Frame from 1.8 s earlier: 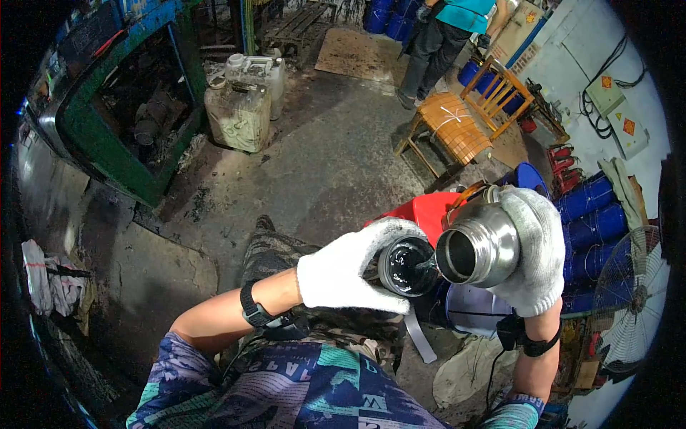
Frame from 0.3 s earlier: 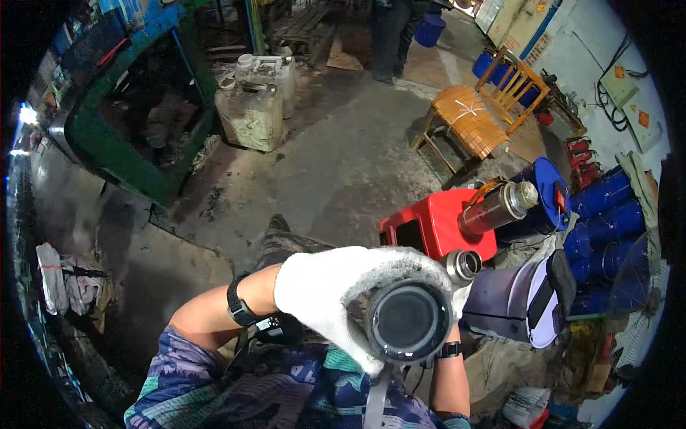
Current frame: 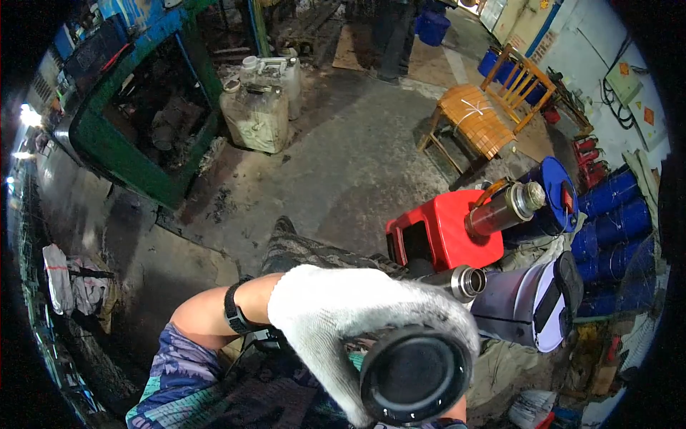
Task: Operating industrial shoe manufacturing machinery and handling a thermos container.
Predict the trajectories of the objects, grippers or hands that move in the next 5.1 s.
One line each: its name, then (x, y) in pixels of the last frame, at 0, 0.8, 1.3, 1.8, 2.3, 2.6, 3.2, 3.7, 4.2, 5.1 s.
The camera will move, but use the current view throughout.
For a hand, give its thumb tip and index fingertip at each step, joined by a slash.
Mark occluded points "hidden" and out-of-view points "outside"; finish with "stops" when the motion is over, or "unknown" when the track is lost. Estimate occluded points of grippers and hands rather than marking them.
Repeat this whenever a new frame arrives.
stainless steel thermos bottle: (450, 284) (448, 285) (463, 283) (465, 282) (504, 282) (489, 281) (480, 260) (475, 258) (476, 255) (474, 262)
thermos lid cup with gray strap: (415, 375) (442, 415) (435, 411) (428, 407) (410, 284) (409, 276) (400, 266) (399, 263) (400, 266) (395, 224)
left hand: (358, 423)/(466, 355) outside outside/(492, 363) outside/(497, 416) (398, 331)/(435, 263) (405, 321)/(420, 245) (409, 303)/(402, 228) (408, 307)/(404, 229) (404, 305)/(403, 231) (410, 264)/(399, 194)
right hand: (432, 290)/(465, 275) (431, 292)/(465, 275) (431, 296)/(466, 279) (443, 290)/(482, 270) (468, 298)/(523, 242) (469, 299)/(510, 242) (476, 278)/(504, 219) (473, 277)/(498, 217) (472, 277)/(496, 214) (460, 267)/(497, 248)

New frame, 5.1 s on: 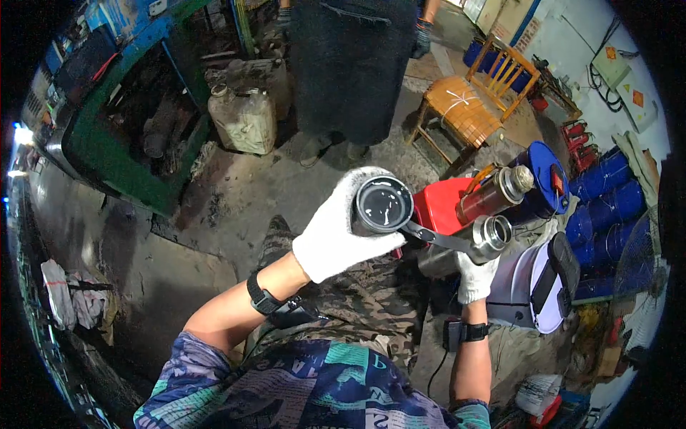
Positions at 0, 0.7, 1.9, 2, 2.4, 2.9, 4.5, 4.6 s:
stainless steel thermos bottle: (467, 246) (448, 269) (461, 250) (461, 249) (460, 247) (445, 246) (453, 262) (453, 262)
thermos lid cup with gray strap: (383, 206) (394, 189) (407, 164) (408, 161) (417, 172) hidden (397, 113) (397, 112)
left hand: (400, 244)/(385, 177) (418, 227)/(394, 160) (420, 202)/(406, 136) (423, 196)/(409, 133) (419, 198)/(426, 142) (398, 216)/(420, 175) (427, 167)/(402, 96) (428, 165)/(402, 95)
right hand: (454, 252)/(489, 231) (436, 273)/(467, 255) (438, 244)/(449, 231) (436, 241)/(449, 226) (435, 256)/(450, 236) (436, 256)/(452, 237) (445, 268)/(477, 250) (444, 269)/(477, 250)

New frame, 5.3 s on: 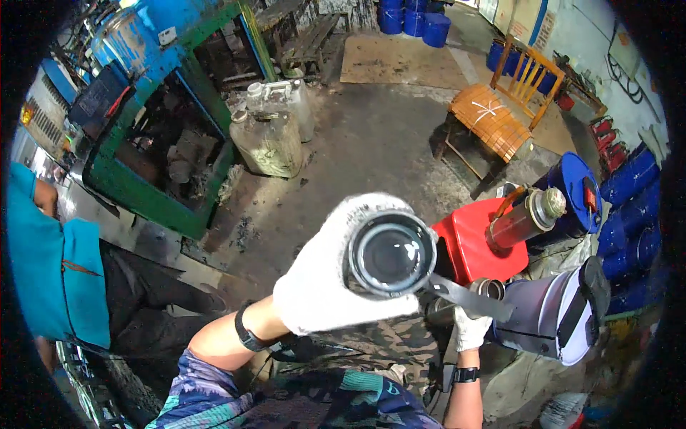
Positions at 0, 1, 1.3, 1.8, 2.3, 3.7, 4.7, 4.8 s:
stainless steel thermos bottle: (472, 300) (464, 280) (465, 278) (488, 280) hidden (470, 294) hidden hidden
thermos lid cup with gray strap: (391, 254) (452, 312) hidden hidden hidden (398, 293) hidden hidden
left hand: (405, 310)/(392, 211) (419, 326)/(453, 269) (399, 336)/(436, 279) (457, 386)/(531, 345) (443, 397)/(531, 296) (411, 333)/(413, 249) unknown
right hand: (456, 304)/(474, 291) (448, 302)/(473, 281) (448, 300)/(476, 281) (456, 298)/(474, 286) (455, 307)/(470, 289) (450, 306)/(464, 284) (454, 312)/(482, 294) (453, 315)/(488, 297)

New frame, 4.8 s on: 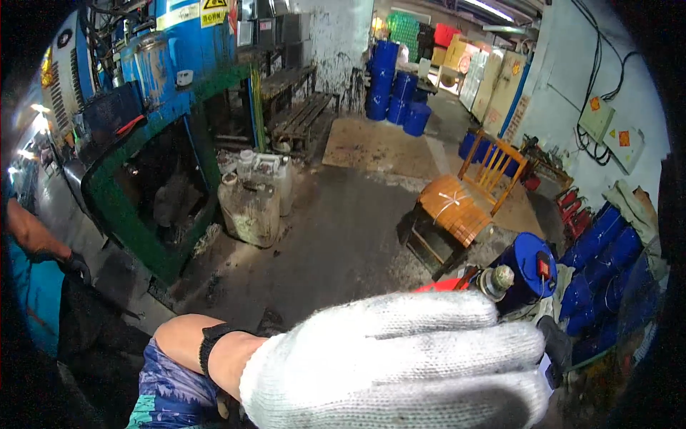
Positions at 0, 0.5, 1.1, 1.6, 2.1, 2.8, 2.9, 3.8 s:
stainless steel thermos bottle: hidden (458, 336) (569, 357) (566, 370) (564, 370) (572, 359) stops
thermos lid cup with gray strap: hidden (469, 374) (404, 303) (400, 280) (396, 267) (432, 321) (432, 323) (418, 335)
left hand: outside/(516, 410) (470, 400)/(499, 362) (424, 328)/(400, 276) (411, 294)/(407, 266) (393, 269)/(407, 254) (441, 344)/(436, 297) (441, 347)/(436, 299) (438, 361)/(437, 321)
right hand: (410, 364)/(441, 348) (426, 353)/(460, 337) (567, 357)/(587, 353) (576, 365)/(588, 363) (567, 377)/(580, 374) (414, 351)/(428, 321) (415, 349)/(427, 321) (413, 358)/(408, 340)

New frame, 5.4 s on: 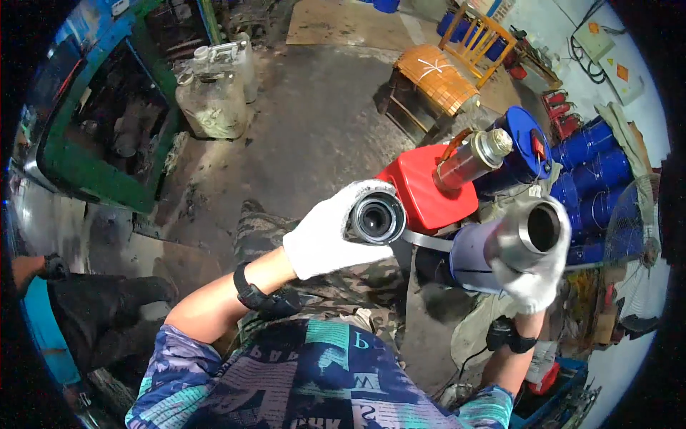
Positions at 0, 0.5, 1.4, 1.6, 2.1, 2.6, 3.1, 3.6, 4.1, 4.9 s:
stainless steel thermos bottle: (526, 234) (440, 218) (413, 223) (414, 222) (419, 222) (511, 207) (577, 263) (482, 249) (426, 242) (431, 246)
thermos lid cup with gray strap: (376, 219) (358, 230) (359, 231) (360, 231) (362, 233) (375, 231) (390, 236) (415, 309) (434, 345) (459, 362)
left hand: (386, 257)/(382, 187) (367, 269)/(369, 199) (366, 271)/(370, 200) (366, 272)/(371, 200) (368, 274)/(374, 202) (381, 275)/(390, 199) (388, 300)/(408, 199) (393, 370)/(451, 257) (381, 407)/(477, 314) (382, 404)/(465, 346)
right hand: (501, 256)/(547, 202) (449, 248)/(457, 173) (442, 251)/(435, 173) (443, 249)/(437, 173) (445, 250)/(445, 174) (504, 223)/(522, 166) (587, 268)/(598, 261) (479, 259)/(499, 235) (420, 250)/(443, 231) (420, 256)/(451, 235)

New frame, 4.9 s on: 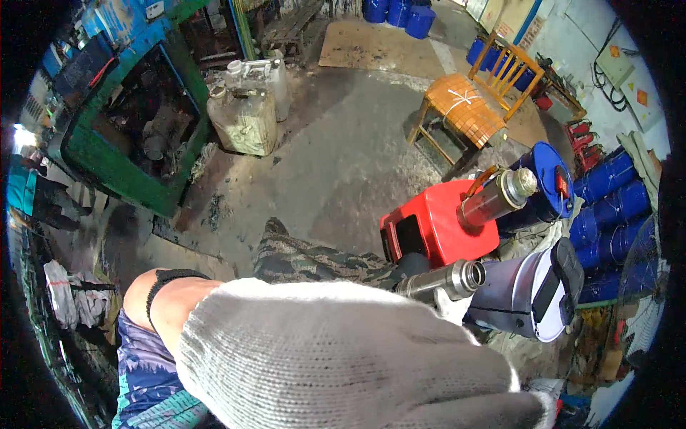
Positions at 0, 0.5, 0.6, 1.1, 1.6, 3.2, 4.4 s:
stainless steel thermos bottle: (442, 283) (443, 283) (454, 277) (464, 275) (452, 281) hidden (458, 276)
thermos lid cup with gray strap: (438, 406) (451, 420) (434, 396) (398, 333) outside hidden (411, 279)
left hand: outside/(449, 391) outside/(545, 391) outside/(484, 358) (375, 389)/(434, 303) outside/(453, 413) unknown
right hand: (432, 291)/(463, 272) (433, 291)/(466, 273) (432, 288)/(464, 268) (431, 287)/(463, 268) (433, 293)/(466, 275) (432, 294)/(435, 282) (431, 280)/(463, 262)

